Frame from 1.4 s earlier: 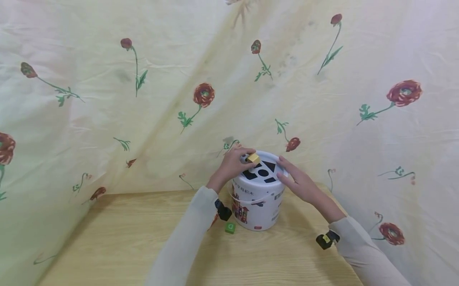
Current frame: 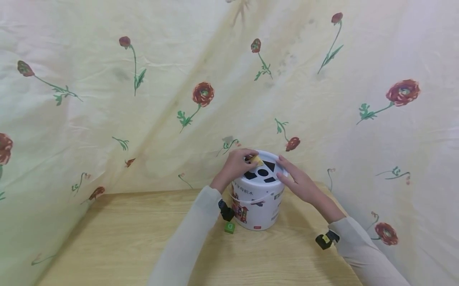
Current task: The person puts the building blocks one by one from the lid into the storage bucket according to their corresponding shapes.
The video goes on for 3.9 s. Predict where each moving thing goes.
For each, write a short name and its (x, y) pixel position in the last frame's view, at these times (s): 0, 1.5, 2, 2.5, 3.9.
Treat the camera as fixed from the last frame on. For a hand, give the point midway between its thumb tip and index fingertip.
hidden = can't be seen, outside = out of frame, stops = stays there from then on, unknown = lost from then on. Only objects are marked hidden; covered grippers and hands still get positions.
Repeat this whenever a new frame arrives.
left hand: (266, 158) (265, 159) (250, 162) (232, 171) (212, 221)

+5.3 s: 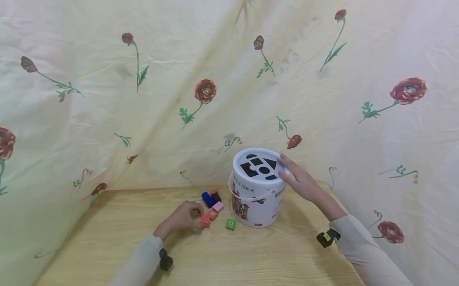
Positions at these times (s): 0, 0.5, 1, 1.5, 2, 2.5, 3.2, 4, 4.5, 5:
coral red cube block: (205, 221) (206, 216) (208, 197) (221, 175) (239, 159) (250, 155) (256, 155) (255, 156) (256, 157) (257, 163)
left hand: (211, 222) (210, 216) (212, 199) (225, 177) (243, 160) (255, 156) (262, 155) stops

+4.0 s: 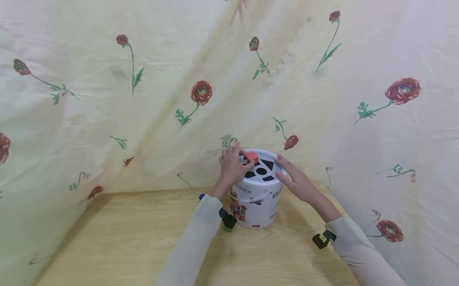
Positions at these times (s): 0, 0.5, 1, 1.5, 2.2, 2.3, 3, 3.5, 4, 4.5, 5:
left hand: (258, 158) (258, 159) (259, 158) (257, 157) (254, 156) (253, 156) (233, 182) (233, 212) (235, 227) stops

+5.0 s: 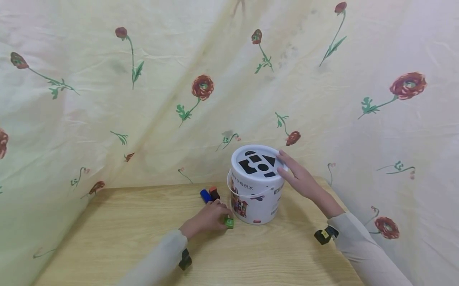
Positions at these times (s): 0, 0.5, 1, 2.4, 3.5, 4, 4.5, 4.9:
green square block: (229, 222) (221, 211) (219, 188) (270, 171) (273, 174) hidden hidden hidden
left hand: (237, 223) (228, 212) (227, 189) (277, 172) (277, 173) (277, 172) (274, 171) (259, 166)

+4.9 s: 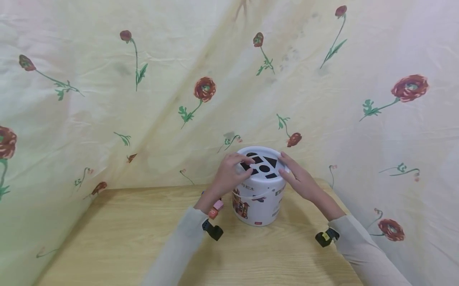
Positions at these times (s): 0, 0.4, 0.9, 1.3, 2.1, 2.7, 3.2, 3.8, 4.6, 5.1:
pink semicircle block: (219, 205) (219, 205) (219, 205) (219, 205) (220, 205) (223, 209) (224, 210) (223, 211) (220, 188) (224, 158)
left hand: (261, 167) (245, 165) (230, 182) (224, 199) (229, 207) (232, 210) (234, 211) (235, 212) (231, 189) (235, 157)

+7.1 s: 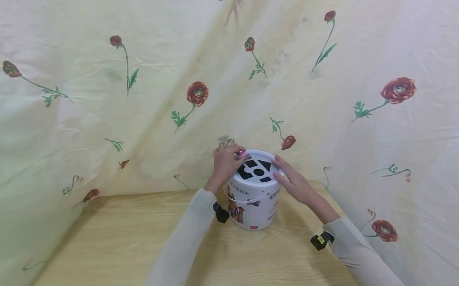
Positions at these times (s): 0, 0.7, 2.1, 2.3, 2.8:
left hand: (254, 152) (252, 154) (225, 173) (223, 179) (223, 196)

